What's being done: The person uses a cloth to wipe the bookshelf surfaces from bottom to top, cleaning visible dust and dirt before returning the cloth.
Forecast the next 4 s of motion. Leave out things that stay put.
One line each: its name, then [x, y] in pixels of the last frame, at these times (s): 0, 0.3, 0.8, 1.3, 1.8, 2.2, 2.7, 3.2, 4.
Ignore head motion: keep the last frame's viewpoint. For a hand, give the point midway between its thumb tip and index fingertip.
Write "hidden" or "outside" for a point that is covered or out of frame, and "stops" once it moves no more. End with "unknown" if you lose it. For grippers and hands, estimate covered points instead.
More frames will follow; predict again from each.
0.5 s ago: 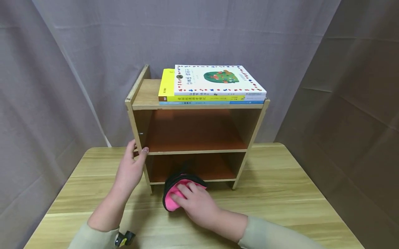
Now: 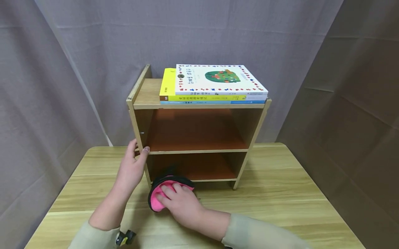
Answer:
pink cloth with black trim: [165, 192] [159, 194] [154, 195] [154, 196] [155, 201] [157, 203] [158, 202] [159, 203] [162, 206]
right hand: [169, 197] [163, 199] [160, 200] [159, 203] [164, 205] [165, 207] [168, 208] [168, 209] [174, 213]

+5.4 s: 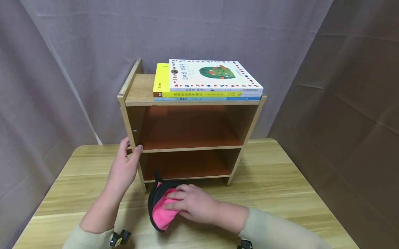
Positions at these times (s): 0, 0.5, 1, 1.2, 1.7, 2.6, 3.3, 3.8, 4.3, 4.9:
pink cloth with black trim: [163, 204] [173, 188] [190, 171] [197, 167] [206, 163] [210, 162] [208, 161] [205, 162] [202, 163] [199, 163]
right hand: [176, 209] [187, 193] [202, 176] [208, 171] [217, 163] [224, 162] [219, 164] [215, 165] [207, 169] [203, 169]

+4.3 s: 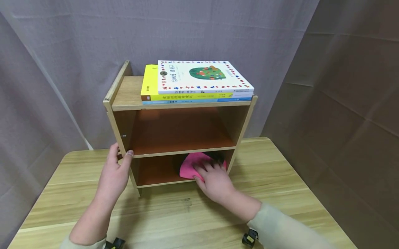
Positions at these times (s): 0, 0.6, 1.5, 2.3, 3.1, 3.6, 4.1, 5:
pink cloth with black trim: [196, 165] [193, 165] [175, 166] [161, 167] [154, 168] [153, 167] [151, 165] [149, 166]
right hand: [201, 171] [197, 171] [179, 174] [166, 176] [158, 178] [161, 174] [163, 164] [157, 163]

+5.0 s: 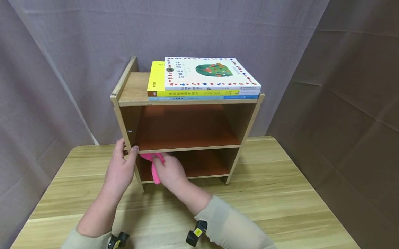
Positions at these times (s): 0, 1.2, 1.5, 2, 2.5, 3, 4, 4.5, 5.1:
pink cloth with black trim: [154, 163] [145, 167] [145, 166] [151, 167] [151, 167] [155, 169] [173, 170] [186, 174] [203, 177]
right hand: [161, 159] [151, 164] [155, 171] [155, 177] [158, 177] [164, 178] [184, 176] [197, 180] [214, 184]

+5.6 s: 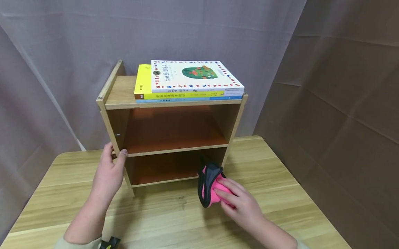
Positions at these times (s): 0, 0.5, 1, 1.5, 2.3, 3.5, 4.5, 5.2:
pink cloth with black trim: [211, 185] [235, 195] [250, 187] [248, 167] [245, 151] [229, 156] [226, 168] [224, 171]
right hand: [223, 194] [248, 207] [262, 200] [258, 178] [253, 161] [233, 155] [231, 166] [230, 168]

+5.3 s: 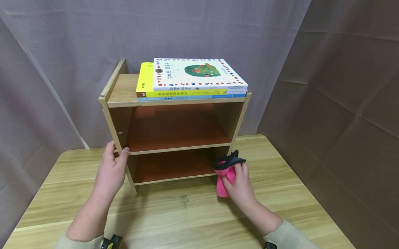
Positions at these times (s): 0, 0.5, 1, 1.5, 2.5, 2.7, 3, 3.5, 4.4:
pink cloth with black trim: [227, 172] [226, 176] [230, 176] [238, 166] [233, 151] [231, 151] [231, 150] [229, 150] [227, 150]
left hand: [133, 144] [133, 143] [128, 140] [118, 116] [119, 89] stops
right hand: [232, 169] [233, 173] [238, 174] [246, 166] [238, 149] [236, 148] [238, 145] [235, 147] [225, 156]

